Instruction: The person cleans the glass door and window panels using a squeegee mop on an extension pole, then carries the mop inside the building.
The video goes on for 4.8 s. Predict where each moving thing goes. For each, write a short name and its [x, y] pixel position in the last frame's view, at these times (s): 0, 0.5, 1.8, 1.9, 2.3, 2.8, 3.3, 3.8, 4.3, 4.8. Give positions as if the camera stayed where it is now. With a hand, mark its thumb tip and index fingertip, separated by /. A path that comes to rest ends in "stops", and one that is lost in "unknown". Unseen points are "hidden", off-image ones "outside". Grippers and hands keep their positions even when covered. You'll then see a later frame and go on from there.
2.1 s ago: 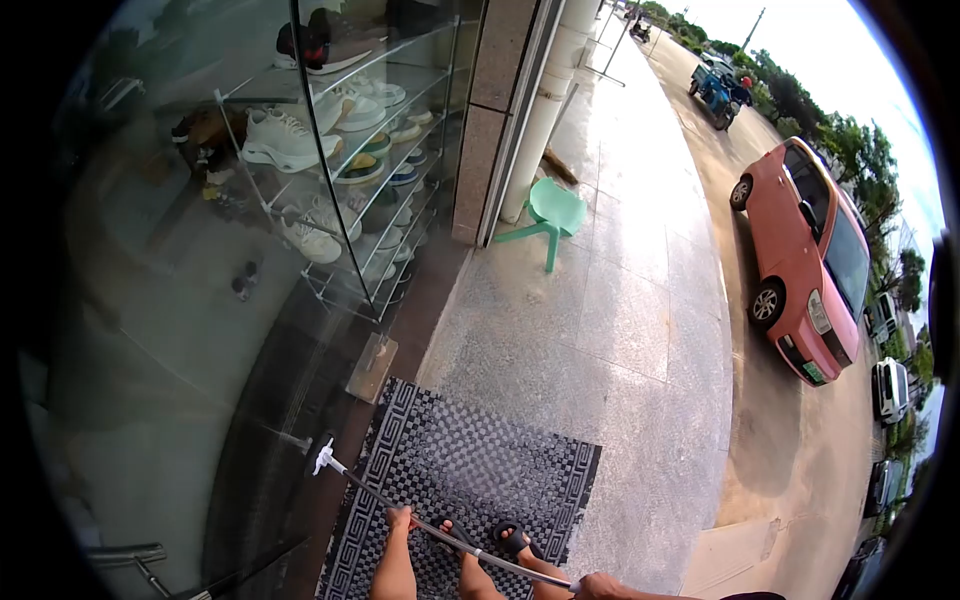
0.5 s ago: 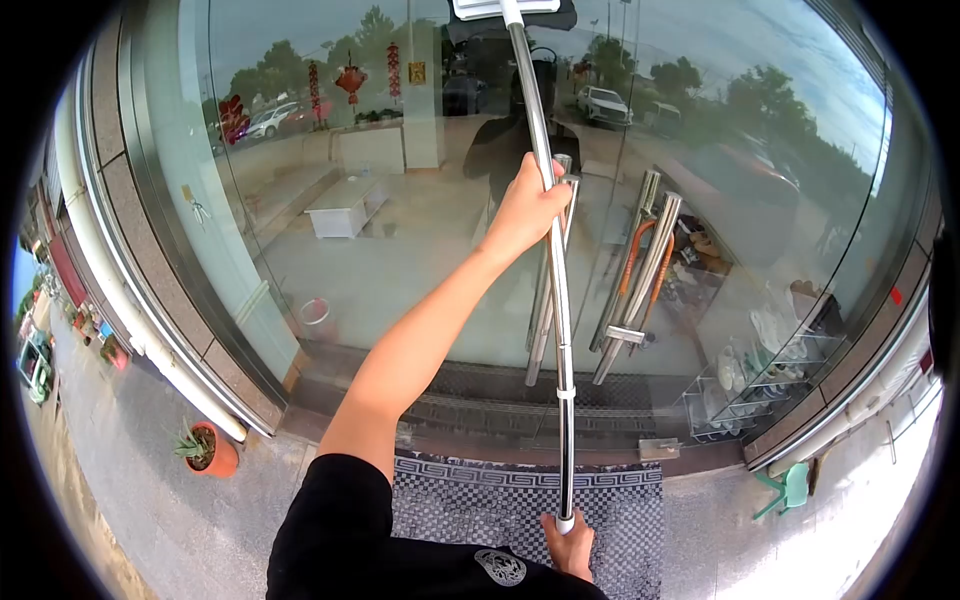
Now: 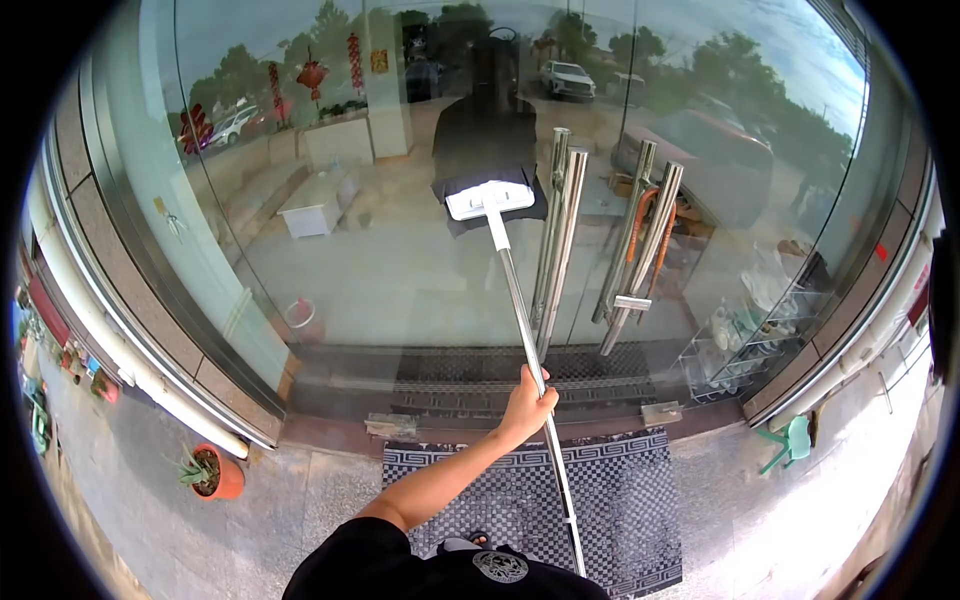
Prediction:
long-handled squeegee mop with black cloth: [534, 367] [564, 301] [515, 399] [517, 398] [494, 352] [504, 489] [518, 489] [577, 461] [621, 381] [629, 285]
left hand: [551, 385]/[542, 371] [572, 311]/[566, 293] [536, 427]/[530, 416] [538, 417]/[532, 406] [529, 360]/[528, 344] [515, 477]/[513, 473] [527, 483]/[523, 480] [599, 458]/[595, 455] [653, 401]/[648, 391] [651, 264]/[643, 248]
right hand: [575, 587]/[582, 593] [543, 564]/[549, 569] [556, 582]/[562, 581] [555, 585]/[560, 582] [543, 573]/[548, 571] outside outside outside outside [630, 547]/[635, 556]

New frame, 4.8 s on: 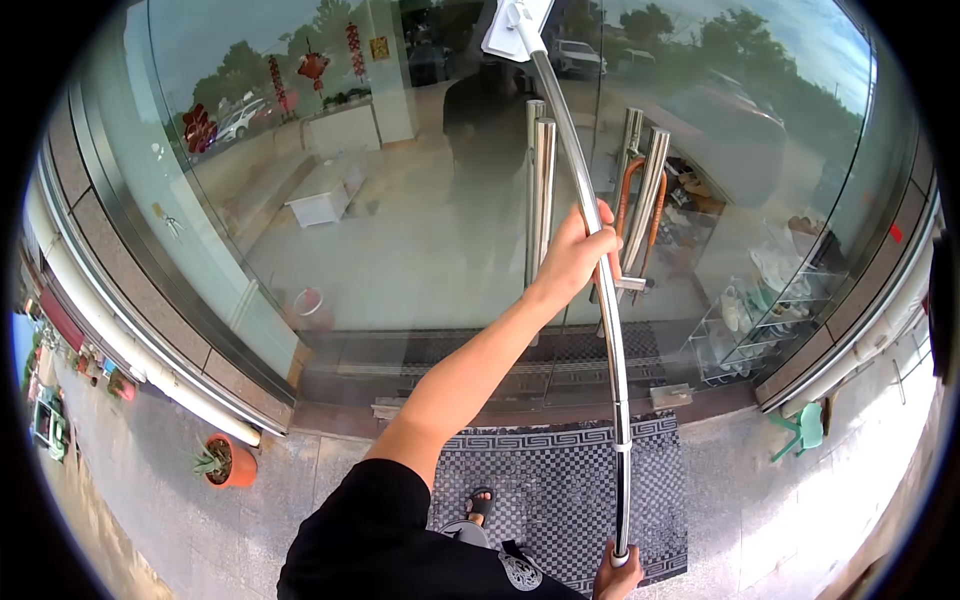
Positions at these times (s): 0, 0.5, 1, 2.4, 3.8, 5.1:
long-handled squeegee mop with black cloth: [602, 262] [506, 431] [485, 477] [468, 474] [414, 444] [360, 450]
left hand: [616, 237]/[607, 219] [513, 425]/[510, 416] [491, 464]/[483, 463] [509, 468]/[506, 462] [425, 432]/[421, 426] [367, 442]/[361, 439]
right hand: [611, 545]/[616, 554] outside [492, 597]/outside outside [501, 599]/outside outside

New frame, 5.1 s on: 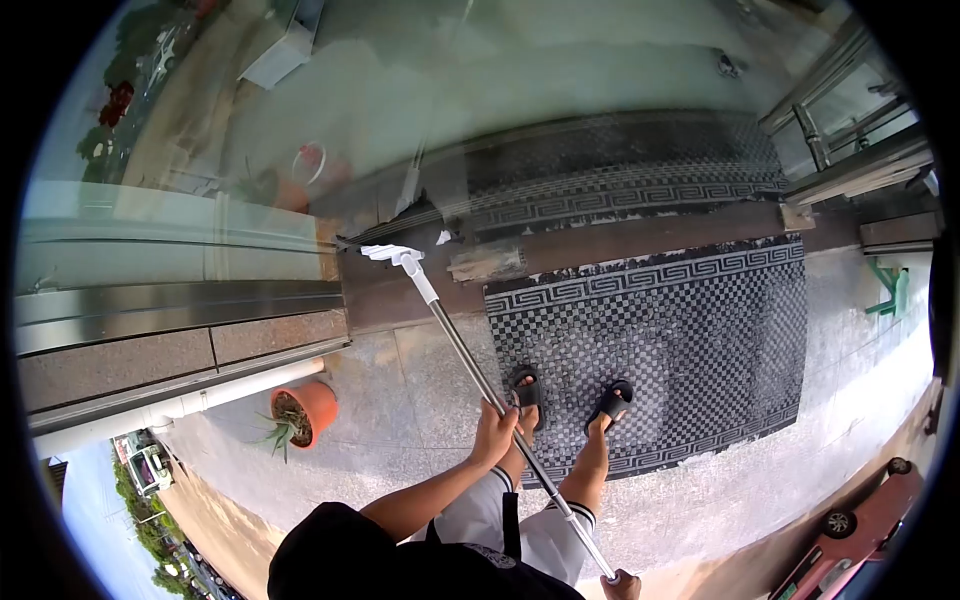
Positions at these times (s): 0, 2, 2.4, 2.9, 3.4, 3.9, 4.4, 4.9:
long-handled squeegee mop with black cloth: [492, 400] hidden hidden hidden hidden [924, 260] hidden hidden
right hand: [600, 579]/[614, 575] [754, 475]/[749, 466] [868, 489]/[866, 484] [861, 524]/[840, 536] [855, 474]/[834, 496] [841, 385]/[837, 418] [825, 189]/[832, 203] outside

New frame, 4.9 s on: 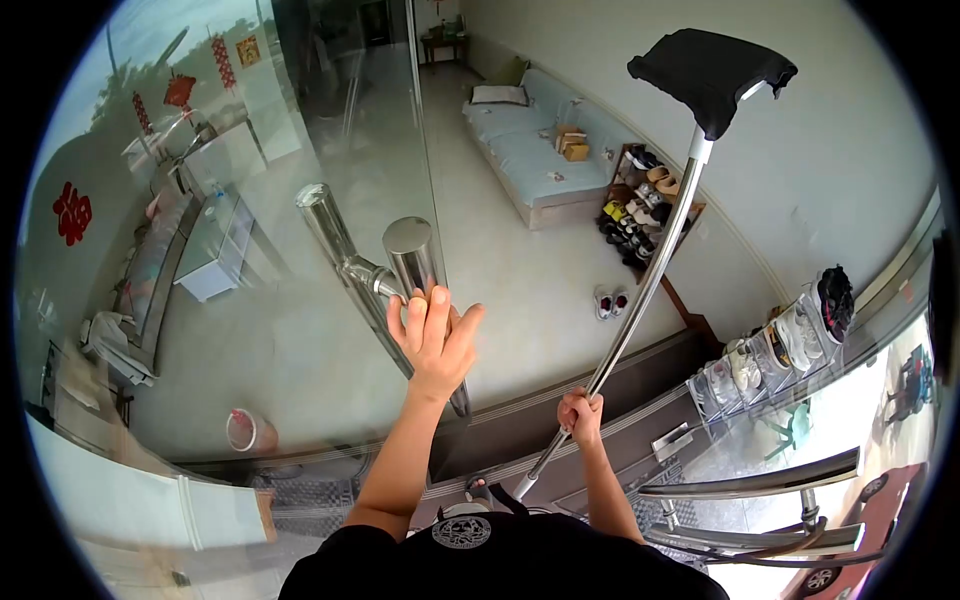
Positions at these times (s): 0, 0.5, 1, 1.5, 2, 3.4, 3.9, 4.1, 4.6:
long-handled squeegee mop with black cloth: [655, 273] [628, 192] [555, 163] [522, 171] [510, 180] [384, 168] [322, 154] [318, 151] [349, 147]
glass door with plain steel handle: [270, 255] [200, 332] [270, 537] outside outside outside outside outside hidden
left hand: [448, 311]/[476, 313] [422, 328]/[433, 321] [468, 394]/[451, 429] [532, 342]/[546, 359] [662, 419]/[667, 433] [673, 485]/[683, 490] [433, 392]/[433, 392] [322, 365]/[320, 365] [284, 207]/[282, 207]
right hand: [570, 398]/[571, 414] [565, 265]/[569, 280] [532, 227]/[543, 235] [525, 225]/[536, 239] [518, 232]/[530, 244] [404, 216]/[415, 222] [349, 188]/[356, 192] [347, 181]/[354, 184] [370, 156]/[376, 155]

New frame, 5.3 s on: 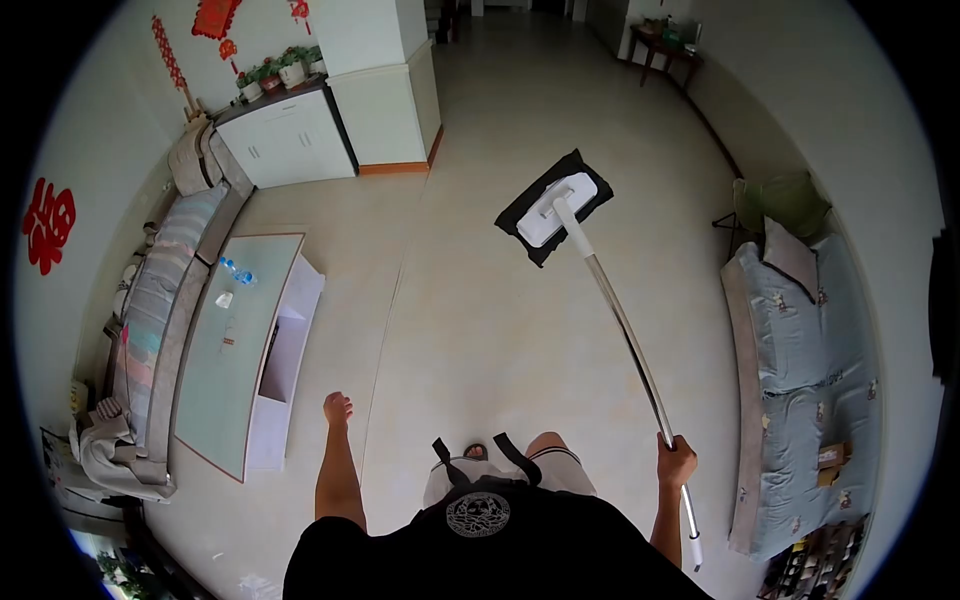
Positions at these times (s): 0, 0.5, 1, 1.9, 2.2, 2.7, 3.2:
long-handled squeegee mop with black cloth: [630, 337] [641, 197] [629, 117] [615, 49] [616, 43] [614, 31] [619, 25]
left hand: [344, 394]/[345, 391] [481, 290]/[478, 291] [479, 183]/[478, 187] [511, 115]/[514, 118] [555, 52]/[554, 52] [549, 58]/[549, 61] [562, 34]/[562, 34]
right hand: [662, 432]/[672, 449] [675, 251]/[682, 257] [654, 143]/[662, 148] [625, 64]/[628, 66] [625, 56]/[630, 57] [623, 37]/[627, 39] [626, 28]/[629, 29]

